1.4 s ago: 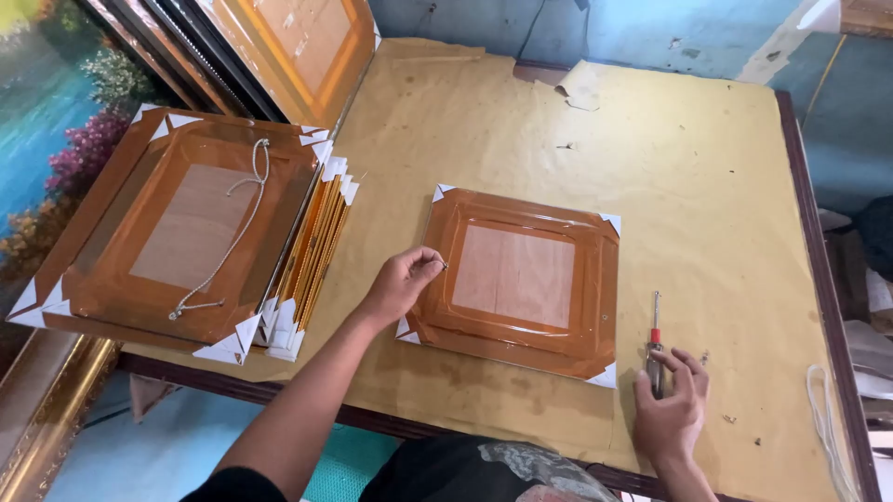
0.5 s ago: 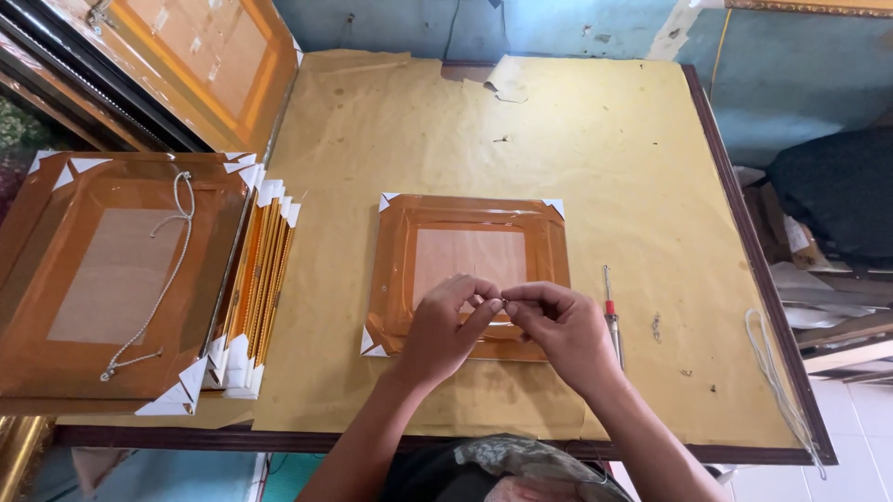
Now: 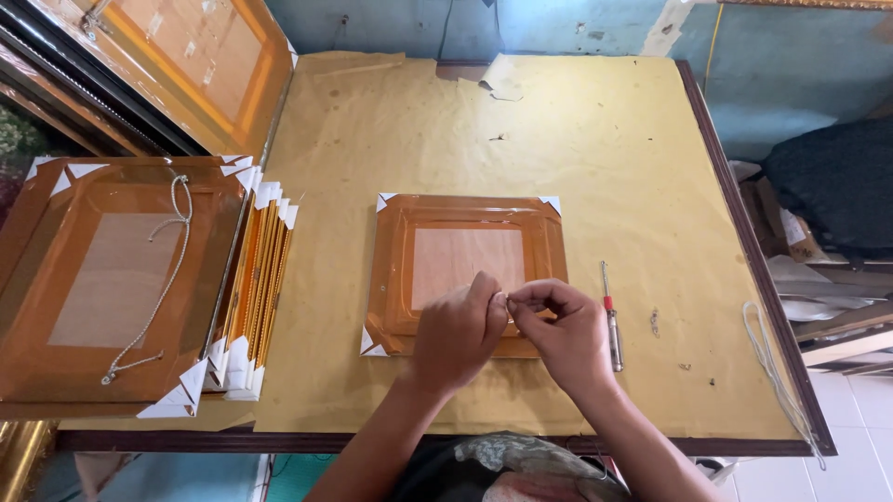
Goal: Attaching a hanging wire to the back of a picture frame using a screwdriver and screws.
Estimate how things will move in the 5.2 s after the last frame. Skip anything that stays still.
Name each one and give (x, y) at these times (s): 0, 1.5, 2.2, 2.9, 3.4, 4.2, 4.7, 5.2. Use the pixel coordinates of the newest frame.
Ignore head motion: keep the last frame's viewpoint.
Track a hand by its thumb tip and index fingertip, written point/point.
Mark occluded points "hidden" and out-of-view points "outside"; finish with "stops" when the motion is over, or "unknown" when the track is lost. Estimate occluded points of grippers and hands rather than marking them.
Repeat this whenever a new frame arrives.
small metal ring hangers: (505, 300) (552, 327) (635, 385) (633, 374) (553, 346) (528, 329) (530, 318) (528, 312)
left hand: (501, 299)/(490, 306) (549, 319)/(551, 337) (642, 376)/(654, 368) (624, 335)/(637, 348) (511, 301)/(542, 297) (523, 335)/(530, 328) (528, 324)/(533, 317) (519, 319)/(525, 309)
right hand: (513, 307)/(514, 299) (559, 339)/(559, 332) (755, 387)/(747, 386) (753, 379)/(741, 371) (555, 349)/(560, 341) (533, 331)/(540, 317) (537, 317)/(549, 310) (536, 309)/(534, 311)

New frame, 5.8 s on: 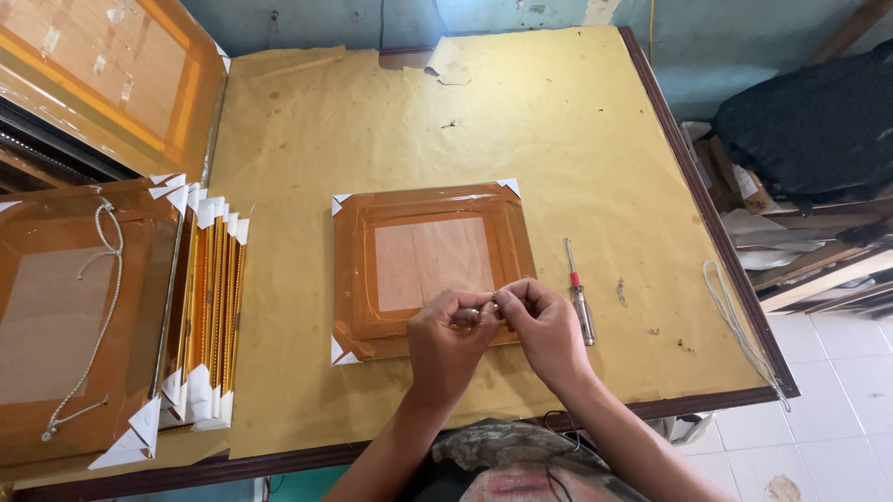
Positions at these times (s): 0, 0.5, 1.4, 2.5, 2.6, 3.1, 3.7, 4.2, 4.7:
left hand: (491, 310)/(491, 299) (480, 312)/(480, 303) (482, 300)/(488, 302) (487, 286)/(491, 285) (488, 287)/(490, 285) (490, 294)/(493, 291) (498, 300)/(499, 296) stops
right hand: (502, 296)/(495, 304) (494, 298)/(487, 307) (497, 305)/(488, 306) (508, 290)/(493, 287) (510, 290)/(495, 287) (506, 296)/(501, 293) (508, 301)/(509, 299) (513, 304)/(513, 297) (512, 302)/(516, 295)

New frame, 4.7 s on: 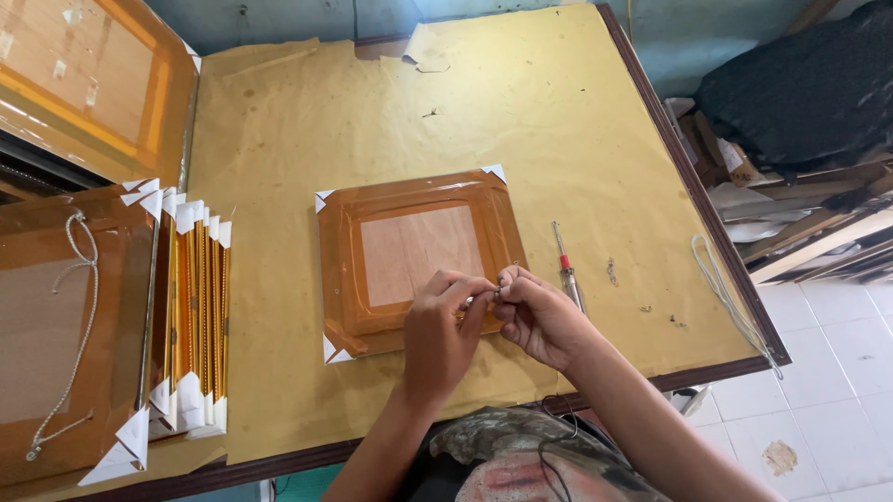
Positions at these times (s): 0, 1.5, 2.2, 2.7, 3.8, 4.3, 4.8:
small metal ring hangers: (495, 290) (473, 283) (481, 296) (476, 296) (485, 290) (486, 290) (477, 286)
left hand: (488, 292)/(493, 290) (464, 286)/(466, 286) (473, 300)/(477, 303) (472, 300)/(475, 302) (482, 290)/(494, 285) (490, 295)/(484, 295) (470, 286)/(468, 292)
right hand: (500, 292)/(504, 285) (558, 283)/(560, 273) (662, 300)/(658, 299) (687, 301)/(664, 289) (488, 296)/(487, 286) (490, 295)/(487, 290) (525, 278)/(522, 274)

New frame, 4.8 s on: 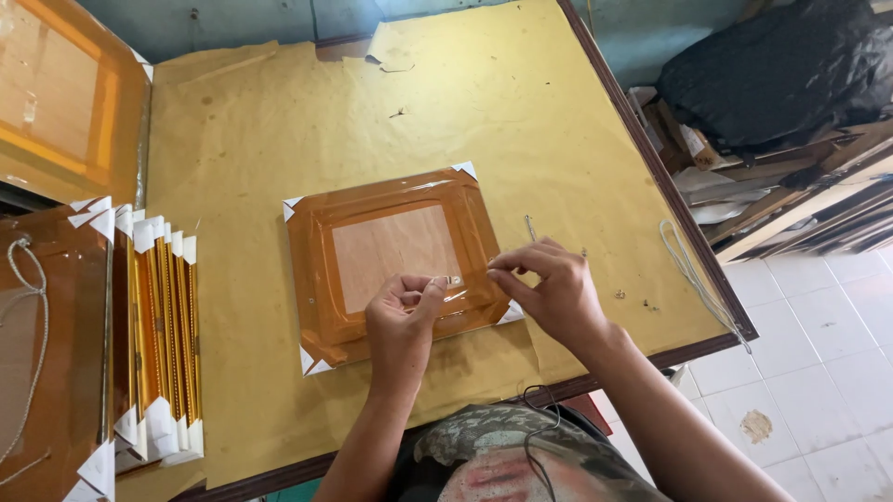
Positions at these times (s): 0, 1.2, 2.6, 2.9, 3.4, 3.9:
small metal ring hangers: (451, 282) (464, 292) (592, 265) stops
left hand: (443, 282)/(441, 288) (457, 290)/(458, 298) (591, 245)/(591, 246) (588, 249)/(572, 282) (497, 284)/(510, 304) (297, 336)/(276, 330)
right hand: (497, 271)/(494, 266) (645, 285)/(635, 282) (664, 254)/(655, 252) (645, 236)/(635, 267) (542, 301)/(553, 267) (511, 298)/(528, 269)

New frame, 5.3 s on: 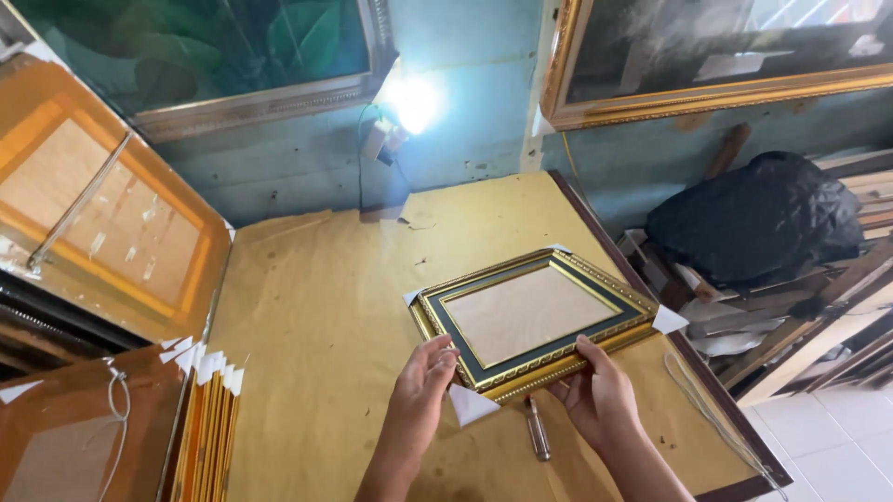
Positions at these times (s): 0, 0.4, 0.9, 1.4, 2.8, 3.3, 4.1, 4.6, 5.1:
gold and black picture frame with brown taped back: (534, 321) (579, 274) (610, 224) (597, 166) (558, 121) (566, 118) (544, 140) stops
left hand: (449, 356)/(454, 339) (482, 332)/(478, 323) (514, 292)/(524, 300) (532, 305)/(519, 293) (545, 258)/(547, 230) (551, 250)/(552, 230) (483, 345)/(467, 350) (400, 422)/(393, 401) (420, 437)/(395, 401)
right hand: (579, 340)/(570, 345) (622, 295)/(610, 292) (641, 232)/(628, 230) (626, 147)/(625, 157) (573, 90)/(548, 74) (569, 104)/(563, 77) (502, 342)/(496, 331) (474, 410)/(464, 387) (461, 413)/(458, 379)

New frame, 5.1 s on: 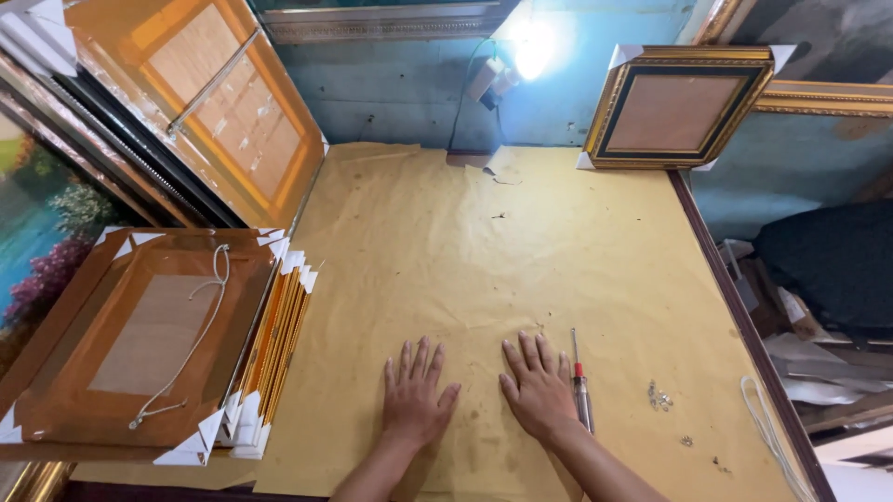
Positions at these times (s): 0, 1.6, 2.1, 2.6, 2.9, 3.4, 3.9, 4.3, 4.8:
small dark-edged picture frame with white cord: (158, 335) (170, 337) (158, 320) (300, 213) (448, 239) (469, 316) (458, 337) stops
left hand: (457, 383)/(441, 344) (242, 314)/(217, 328) (201, 314)/(200, 288) (285, 261)/(315, 250) (435, 282)/(461, 284) (467, 362)/(483, 364) (468, 382)/(465, 384) (487, 369)/(486, 367) (487, 372)/(485, 378)

